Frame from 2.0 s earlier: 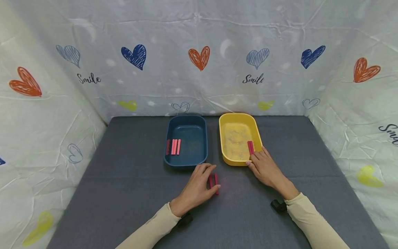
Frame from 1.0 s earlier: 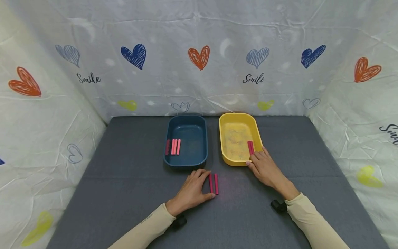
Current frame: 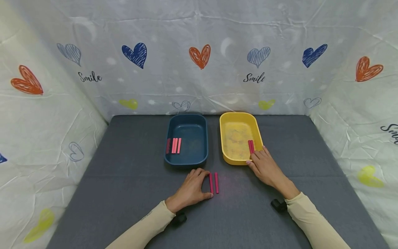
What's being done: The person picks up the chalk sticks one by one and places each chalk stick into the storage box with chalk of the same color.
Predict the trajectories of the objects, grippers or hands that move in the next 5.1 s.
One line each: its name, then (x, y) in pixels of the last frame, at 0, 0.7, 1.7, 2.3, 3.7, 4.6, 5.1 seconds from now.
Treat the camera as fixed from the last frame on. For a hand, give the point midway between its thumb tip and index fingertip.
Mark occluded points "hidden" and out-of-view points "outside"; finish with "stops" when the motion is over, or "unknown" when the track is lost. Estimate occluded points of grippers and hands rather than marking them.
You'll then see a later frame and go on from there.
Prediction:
dark pink chalk stick: (211, 183) (211, 178) (218, 154) (230, 143) (244, 140) (247, 145) (247, 146)
left hand: (200, 181) (199, 178) (206, 154) (218, 144) (232, 141) (234, 145) (235, 144)

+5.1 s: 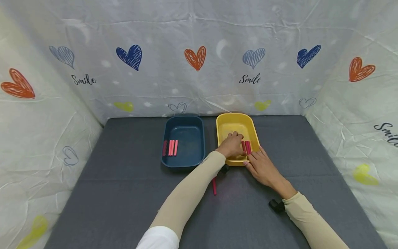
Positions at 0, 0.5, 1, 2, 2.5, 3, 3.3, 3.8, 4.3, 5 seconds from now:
left hand: (232, 145) (230, 140) (227, 140) (217, 152) (211, 163) (206, 174) (205, 178) (203, 181) stops

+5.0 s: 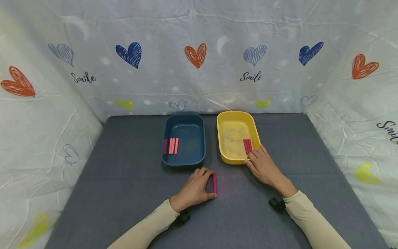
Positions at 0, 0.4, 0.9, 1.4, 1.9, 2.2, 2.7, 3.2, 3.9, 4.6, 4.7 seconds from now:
dark pink chalk stick: (215, 183) (215, 183) (218, 177) (219, 167) (219, 156) (221, 148) (232, 141) (237, 136) (240, 138) (242, 141) (242, 142)
left hand: (204, 182) (205, 181) (207, 177) (207, 167) (208, 155) (210, 148) (220, 141) (225, 137) (228, 138) (230, 143) (230, 143)

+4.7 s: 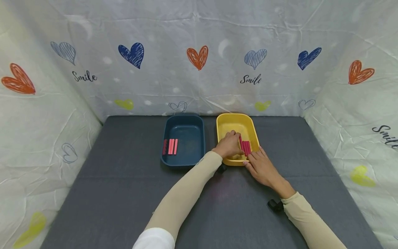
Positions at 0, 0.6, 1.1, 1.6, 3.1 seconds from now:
left hand: (229, 145) (228, 146) (230, 144) (229, 143) (217, 151)

